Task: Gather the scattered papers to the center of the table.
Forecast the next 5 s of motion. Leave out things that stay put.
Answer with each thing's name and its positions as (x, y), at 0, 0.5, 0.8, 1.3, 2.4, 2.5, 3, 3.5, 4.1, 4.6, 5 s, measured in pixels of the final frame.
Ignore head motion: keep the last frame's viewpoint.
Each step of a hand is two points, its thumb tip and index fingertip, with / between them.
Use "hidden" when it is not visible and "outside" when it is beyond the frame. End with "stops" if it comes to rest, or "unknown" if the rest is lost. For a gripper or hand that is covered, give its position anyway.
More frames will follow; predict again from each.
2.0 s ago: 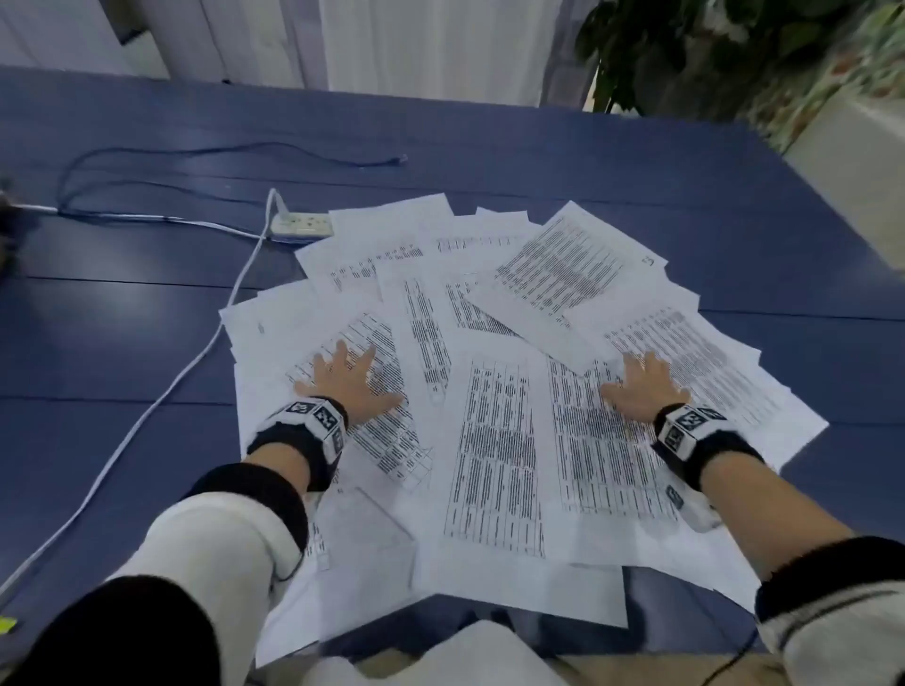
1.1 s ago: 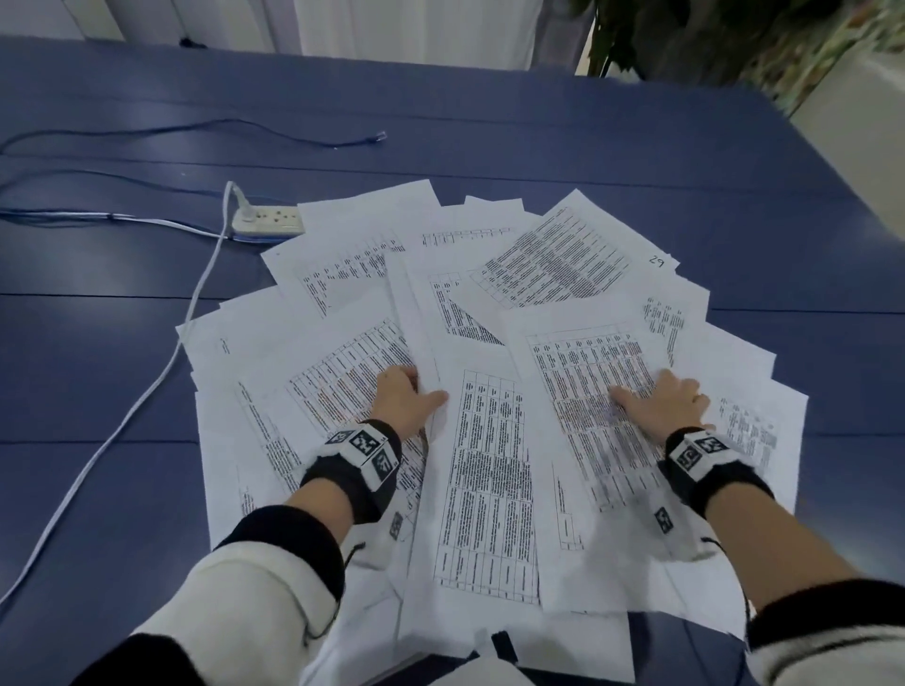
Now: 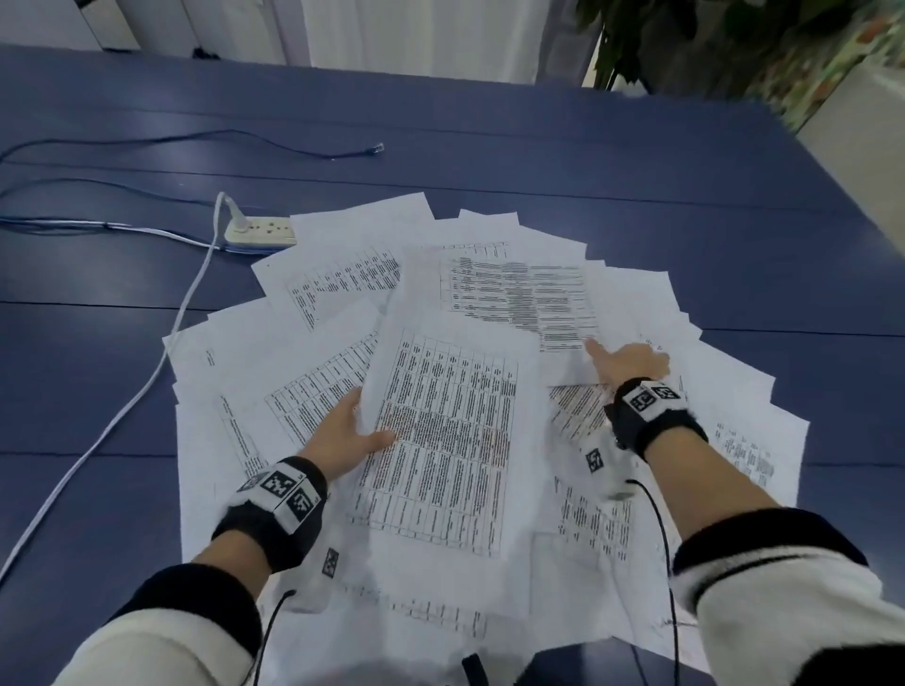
stack of printed white papers: (445, 446) (426, 433) (430, 462) (438, 474) (444, 447) (446, 440) (468, 450) (465, 458) (437, 461) (377, 449) (413, 427)
left hand: (400, 434)/(372, 386) (375, 406)/(360, 378) (362, 392)/(358, 376) (363, 390)/(352, 375) (386, 392)/(370, 375) (386, 389)/(372, 372) (402, 403)/(379, 387) (335, 436)/(298, 423) (345, 387)/(338, 385) (312, 414)/(277, 396) (350, 384)/(313, 379)
right hand: (589, 339)/(638, 353) (622, 354)/(615, 359) (619, 344)/(615, 348) (578, 369)/(585, 354) (585, 376)/(621, 386) (576, 375)/(614, 390) (546, 386)/(537, 389) (526, 414)/(539, 398) (494, 409)/(497, 399) (532, 407)/(585, 397) (511, 450)/(519, 434)

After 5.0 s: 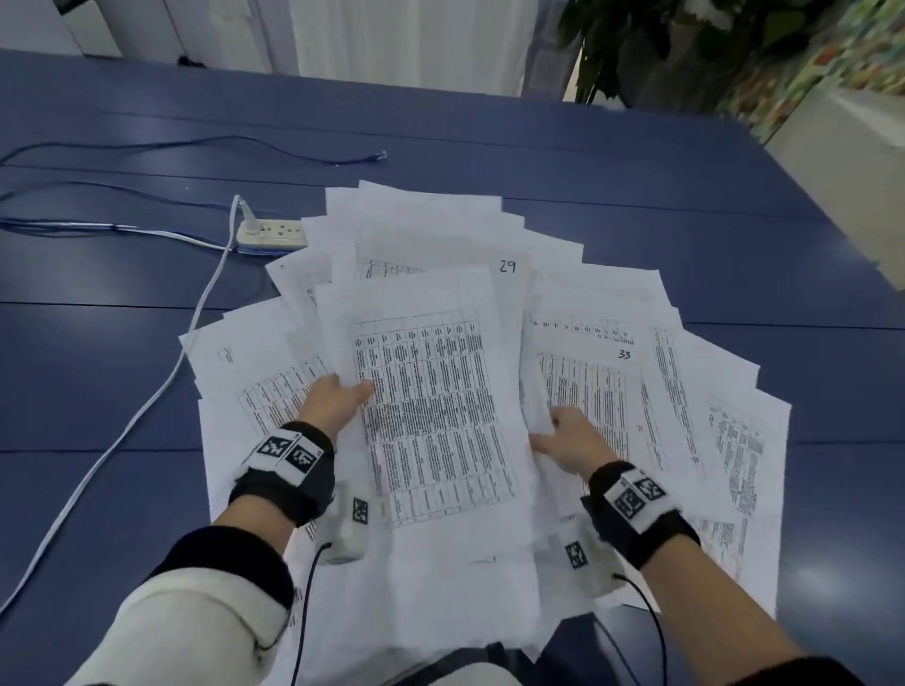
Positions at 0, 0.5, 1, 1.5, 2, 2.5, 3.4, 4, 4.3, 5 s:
stack of printed white papers: (431, 417) (460, 454) (469, 437) (455, 444) (503, 437) (526, 458) (500, 425) (517, 423) (512, 392) (476, 420)
left hand: (371, 377)/(332, 374) (403, 406)/(373, 398) (417, 389)/(384, 375) (402, 413)/(381, 391) (449, 400)/(426, 383) (467, 424)/(445, 391) (394, 346)/(376, 349) (390, 315)/(384, 332) (402, 358)/(402, 365) (417, 413)/(396, 394)
right hand: (525, 437)/(530, 423) (588, 416)/(632, 408) (553, 374)/(547, 380) (620, 386)/(664, 380) (588, 386)/(607, 390) (605, 423)/(608, 421) (555, 400)/(557, 384) (570, 403)/(570, 393) (575, 382)/(578, 368) (561, 413)/(568, 390)

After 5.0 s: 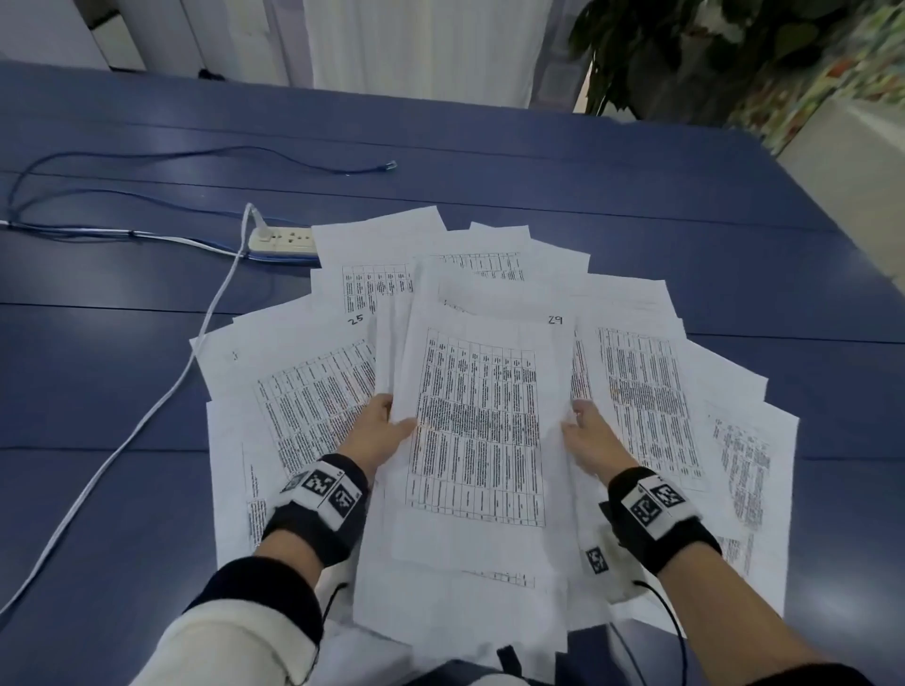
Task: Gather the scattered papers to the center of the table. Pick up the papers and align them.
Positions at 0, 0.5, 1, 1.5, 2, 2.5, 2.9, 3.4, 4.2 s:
stack of printed white papers: (478, 427) (463, 393) (438, 431) (450, 418) (461, 390) (514, 215) (517, 169) (500, 285) (494, 280)
left hand: (419, 419)/(399, 400) (405, 418)/(397, 369) (379, 436)/(370, 416) (409, 423)/(389, 389) (401, 393)/(365, 325) (414, 289)/(385, 237) (394, 224)/(351, 165) (420, 220)/(352, 154) (427, 317)/(403, 272)
right hand: (563, 422)/(571, 399) (569, 380)/(576, 387) (570, 416)/(579, 404) (541, 369)/(538, 392) (537, 400)/(539, 373) (610, 304)/(623, 266) (605, 260)/(616, 241) (589, 269)/(624, 231) (577, 265)/(594, 266)

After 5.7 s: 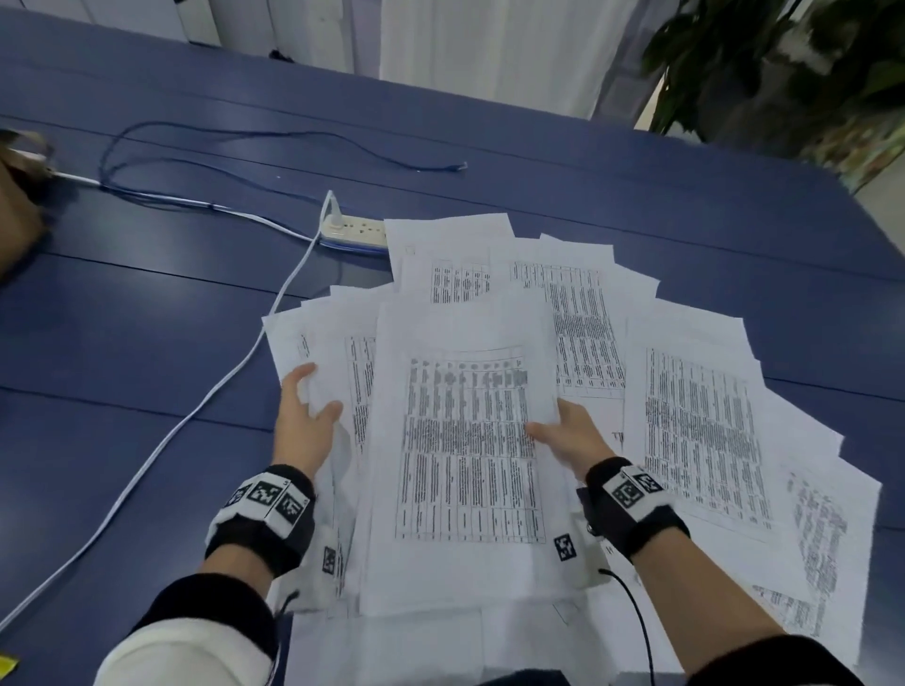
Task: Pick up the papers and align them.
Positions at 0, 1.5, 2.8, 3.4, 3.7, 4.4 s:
stack of printed white papers: (464, 441) (426, 421) (441, 460) (459, 423) (453, 415) (492, 460)
left hand: (337, 399)/(319, 363) (369, 394)/(369, 399) (388, 426)/(356, 418) (399, 403)/(367, 410) (400, 390)/(388, 411) (374, 397)/(350, 404)
right hand: (523, 425)/(527, 404) (534, 389)/(555, 377) (500, 443)/(504, 428) (520, 410)/(532, 406) (504, 397)/(517, 387) (556, 431)/(569, 418)

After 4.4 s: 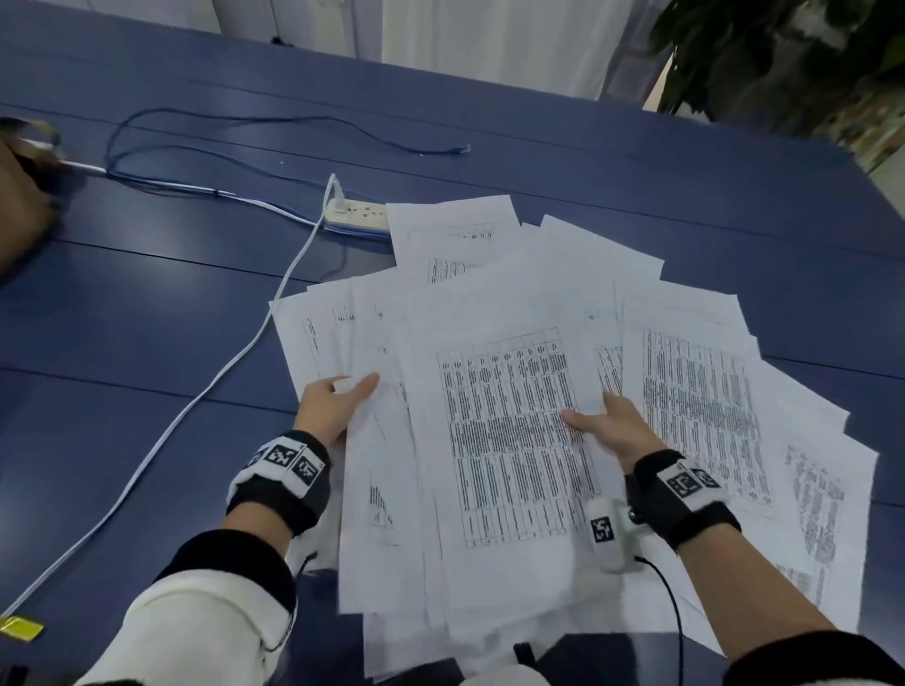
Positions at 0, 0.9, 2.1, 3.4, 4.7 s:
stack of printed white papers: (495, 438) (477, 430) (435, 454) (421, 445) (479, 367)
left hand: (379, 376)/(355, 385) (371, 381)/(376, 404) (397, 412)/(364, 413) (376, 409)/(369, 402) (423, 350)/(424, 332)
right hand: (559, 409)/(571, 397) (531, 415)/(559, 406) (527, 411)/(519, 405) (534, 437)/(545, 446) (618, 388)/(614, 373)

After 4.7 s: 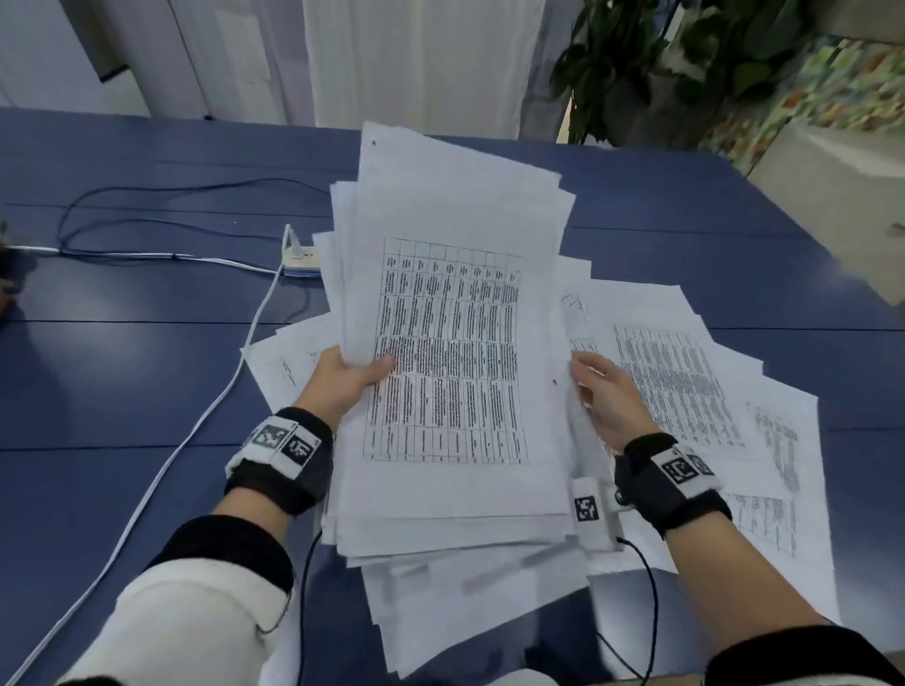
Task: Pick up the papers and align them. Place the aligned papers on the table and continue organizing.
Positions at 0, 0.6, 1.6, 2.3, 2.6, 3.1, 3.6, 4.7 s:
stack of printed white papers: (447, 368) (532, 409) (548, 406) (552, 443) (556, 460) (556, 455) (550, 420) (559, 265)
left hand: (394, 358)/(393, 344) (499, 400)/(476, 400) (511, 386)/(489, 386) (499, 391)/(451, 354) (471, 394)/(475, 385) (523, 423)/(488, 388) (497, 398)/(487, 374) (501, 226)/(448, 182)
right hand: (568, 366)/(563, 356) (644, 426)/(695, 404) (660, 425)/(680, 414) (602, 393)/(612, 397) (615, 420)/(615, 409) (610, 404)/(610, 391) (617, 385)/(611, 379) (632, 262)/(650, 227)

